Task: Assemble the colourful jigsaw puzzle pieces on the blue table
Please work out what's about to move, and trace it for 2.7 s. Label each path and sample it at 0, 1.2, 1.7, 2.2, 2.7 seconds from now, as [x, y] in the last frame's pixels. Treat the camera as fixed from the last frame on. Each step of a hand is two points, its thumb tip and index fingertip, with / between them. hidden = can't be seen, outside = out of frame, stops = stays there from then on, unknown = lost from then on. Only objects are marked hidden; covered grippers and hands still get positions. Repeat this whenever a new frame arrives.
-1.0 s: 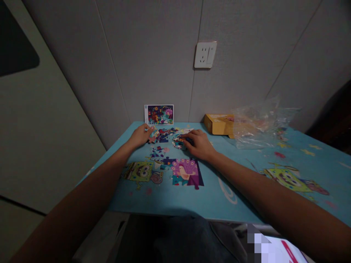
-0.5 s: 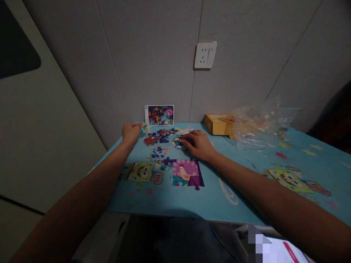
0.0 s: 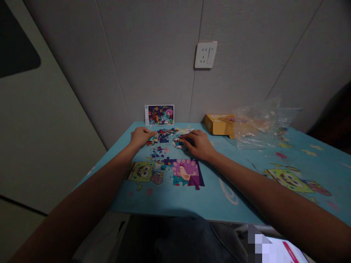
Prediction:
teal and yellow puzzle piece: [154, 138] [158, 145] [158, 145] hidden hidden
red and purple puzzle piece: [150, 143] [144, 131] [148, 142] hidden hidden
left hand: [156, 133]/[151, 135] [145, 125]/[142, 127] [152, 134]/[148, 138] [158, 162]/[161, 149] [162, 153]/[159, 149]

